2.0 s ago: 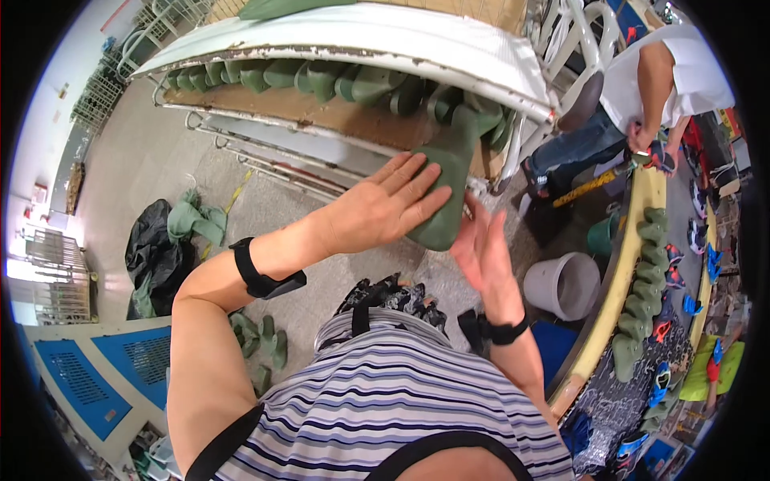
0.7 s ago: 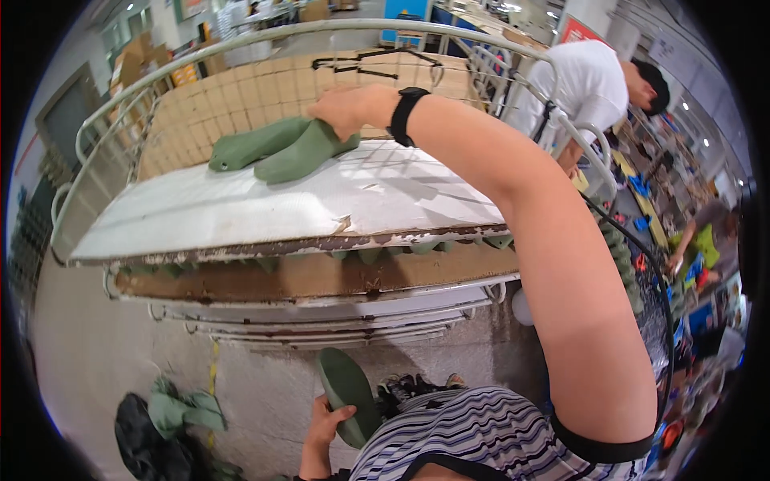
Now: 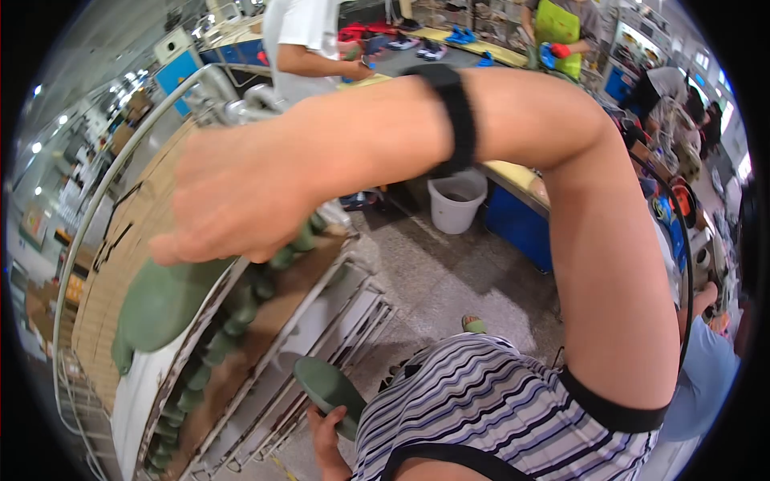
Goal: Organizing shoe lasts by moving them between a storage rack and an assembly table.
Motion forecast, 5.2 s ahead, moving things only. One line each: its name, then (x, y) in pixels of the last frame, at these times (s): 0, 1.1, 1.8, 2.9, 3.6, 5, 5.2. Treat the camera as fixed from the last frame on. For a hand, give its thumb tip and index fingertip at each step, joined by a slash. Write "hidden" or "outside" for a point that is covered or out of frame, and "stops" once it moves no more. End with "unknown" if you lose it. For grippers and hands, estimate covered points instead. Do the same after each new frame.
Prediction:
green shoe last: (328, 392) (464, 255) (534, 182) (550, 158) stops
green shoe last: (168, 301) (566, 165) (549, 159) (567, 158) (570, 168) stops
green shoe last: hidden hidden hidden hidden (298, 227) (357, 289) (394, 287)
dark blue cloth: hidden (589, 185) (600, 204) stops
left hand: (338, 407)/(330, 399) (481, 274)/(460, 275) (548, 183)/(528, 178) (535, 205)/(523, 185) (348, 290)/(340, 286) (395, 339)/(371, 329) (286, 319)/(264, 316)
right hand: (234, 244)/(195, 232) (584, 191)/(593, 173) (558, 148)/(568, 142) (547, 164)/(550, 146) (491, 193)/(490, 184) (364, 263)/(340, 293) (409, 273)/(382, 291)

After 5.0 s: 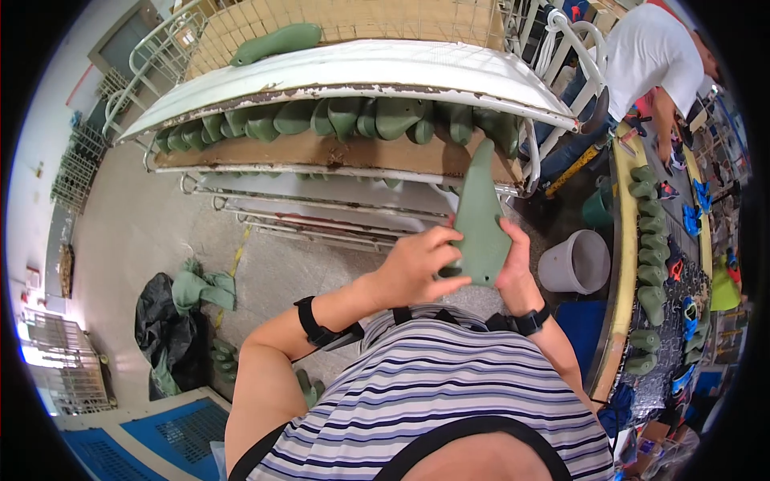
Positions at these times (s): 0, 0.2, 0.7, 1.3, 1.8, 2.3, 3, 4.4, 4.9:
green shoe last: (480, 216) (497, 251) (531, 307) (566, 319) (601, 367) (646, 363) (678, 348) (673, 340) (673, 340)
green shoe last: (397, 117) (397, 117) (379, 165) (357, 229) (582, 311) (657, 303) (677, 323) stops
green shoe last: hidden hidden hidden (643, 186) (643, 186) (643, 186) (643, 186) (643, 186) (640, 165)
green shoe last: hidden hidden hidden (654, 206) (654, 206) (654, 206) (654, 206) (654, 206) (649, 182)
green shoe last: hidden hidden hidden (655, 225) (655, 225) (655, 225) (655, 225) (654, 224) (644, 196)
left hand: (457, 279)/(458, 251) (414, 167)/(402, 145) (406, 125)/(401, 86) (301, 239)/(316, 226) (577, 282)/(576, 281) (661, 277)/(658, 284) (684, 317)/(681, 314) (648, 227)/(648, 214) (636, 195)/(637, 184)
right hand: (510, 210)/(467, 203) (522, 258)/(488, 241) (545, 327)/(532, 293) (579, 327)/(565, 310) (602, 376)/(593, 360) (641, 378)/(638, 364) (681, 353)/(675, 349) (636, 366)/(643, 372) (635, 368)/(643, 373)

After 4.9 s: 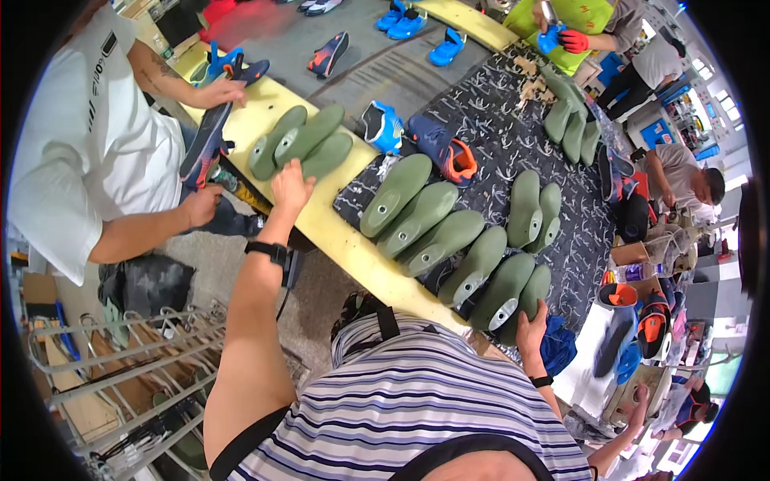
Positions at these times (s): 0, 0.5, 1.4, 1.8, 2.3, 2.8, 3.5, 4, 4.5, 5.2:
green shoe last: (546, 216) (546, 216) (546, 216) (546, 216) (546, 216) (546, 216) (546, 216) (507, 216) (492, 224) (529, 210)
green shoe last: (523, 208) (523, 208) (523, 208) (523, 208) (523, 208) (523, 208) (523, 208) (493, 181) (483, 189) (455, 215)
green shoe last: (321, 159) (304, 154) stops
green shoe last: (396, 194) (401, 183) (341, 157) (333, 164) stops
green shoe last: (417, 218) (418, 216) (366, 174) (357, 181) stops
green shoe last: (442, 242) (442, 242) (442, 242) (444, 235) (451, 227) (405, 220) (400, 199) (399, 205) stops
green shoe last: (473, 266) (473, 266) (473, 266) (473, 266) (474, 252) (433, 248) (539, 89) stops
left hand: (311, 180)/(297, 168) (403, 206)/(387, 182) (358, 188)/(337, 168) (462, 287)/(446, 262) (457, 271)/(446, 251) (406, 272)/(393, 250) (391, 229)/(382, 206) (500, 202)/(501, 180) (472, 163)/(456, 135) (441, 245)/(433, 228)
right hand: (524, 314)/(541, 299) (523, 311)/(540, 298) (522, 310)/(540, 297) (520, 312)/(537, 301) (486, 253)/(492, 220) (456, 232)/(460, 231) (558, 158)/(573, 158) (501, 207)/(511, 211) (499, 193)/(514, 177) (552, 231)/(544, 233)

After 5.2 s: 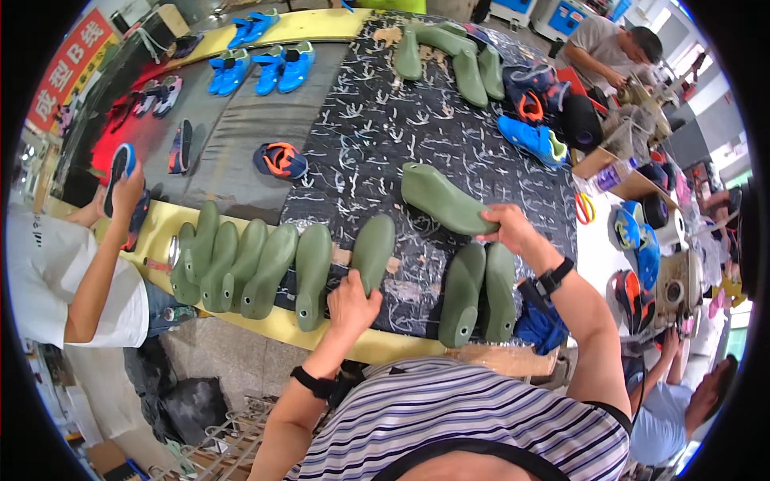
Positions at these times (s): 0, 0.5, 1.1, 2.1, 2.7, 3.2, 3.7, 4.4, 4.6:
green shoe last: (462, 295) (462, 295) (462, 295) (401, 285) (404, 280) (405, 276) (399, 275) (403, 279) (395, 283)
green shoe last: (499, 292) (499, 292) (499, 292) (499, 292) (449, 288) (450, 278) (460, 287) hidden hidden
green shoe last: (448, 201) (429, 65) stops
green shoe last: (372, 253) (369, 254) (360, 264) stops
blue sneaker with green lining: (532, 139) (532, 139) (532, 139) (507, 138) (295, 173) stops
left hand: (372, 289)/(357, 277) (374, 290)/(356, 266) (459, 327)/(457, 288) (405, 314)/(401, 298) (410, 308)/(406, 295) (408, 306)/(405, 290) (403, 305)/(401, 291) stops
right hand: (485, 209)/(478, 213) (431, 93)/(420, 99) (515, 294)/(506, 308) (504, 165)/(509, 164) (427, 251)/(436, 234) (459, 252)/(473, 238) (503, 269)/(498, 264) (474, 188)/(466, 187) (530, 275)/(536, 258)

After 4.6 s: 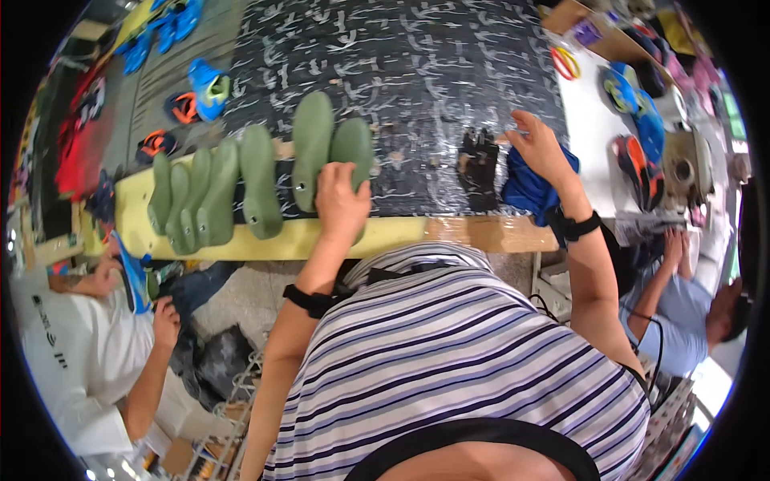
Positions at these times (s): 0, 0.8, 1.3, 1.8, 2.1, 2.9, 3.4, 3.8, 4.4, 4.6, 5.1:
green shoe last: (351, 160) (337, 169) stops
green shoe last: hidden hidden hidden (314, 480) (314, 480) outside outside (390, 480) (415, 441) (440, 381) (486, 181)
left hand: (363, 183)/(354, 167) (528, 208)/(544, 168) (420, 248)/(406, 228) (400, 390)/(385, 386) (402, 442)/(392, 439) outside outside outside outside/(320, 480) outside outside
right hand: (510, 130)/(515, 113) (541, 162)/(554, 142) (541, 152)/(548, 135) (399, 289)/(381, 281) (396, 383)/(385, 383) (372, 459)/(356, 471) outside (410, 480)/(387, 474) (426, 449)/(412, 429) (443, 382)/(425, 373) (500, 190)/(468, 200)

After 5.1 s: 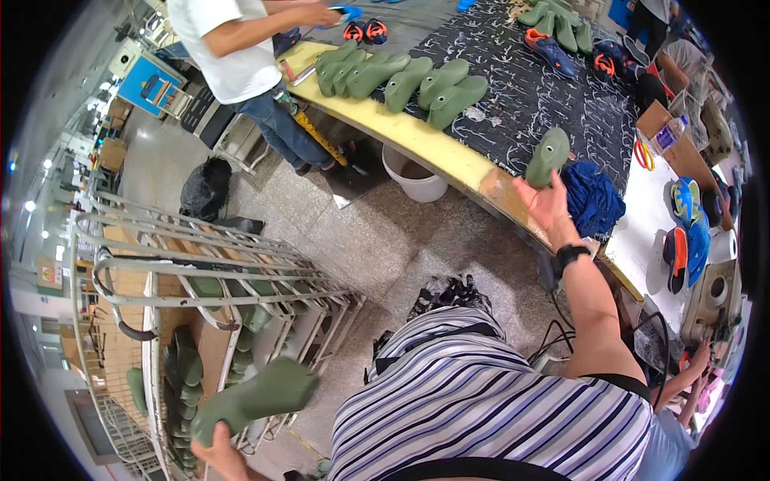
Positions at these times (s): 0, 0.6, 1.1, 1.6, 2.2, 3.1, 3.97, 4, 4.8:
green shoe last: (256, 398) (445, 207) (515, 123) stops
green shoe last: hidden hidden (200, 303) (203, 302) (218, 288) (245, 440) (257, 437) (258, 434) (356, 327)
green shoe last: hidden hidden (194, 362) (194, 362) (194, 362) (194, 362) (202, 377) (201, 373) (465, 215)
left hand: (215, 421)/(206, 409) (394, 210)/(387, 195) (322, 338)/(324, 331) (207, 313)/(188, 287) (222, 290)/(205, 276) (234, 440)/(227, 434) (264, 452)/(255, 434) (266, 450)/(258, 433) (364, 360)/(356, 333)
right hand: (556, 169)/(529, 169) (481, 234)/(450, 240) (467, 191)/(447, 207) (383, 270)/(374, 277) (340, 309)/(338, 300) (259, 439)/(247, 419) (212, 375)/(199, 361) (214, 378)/(200, 362) (498, 180)/(485, 168)

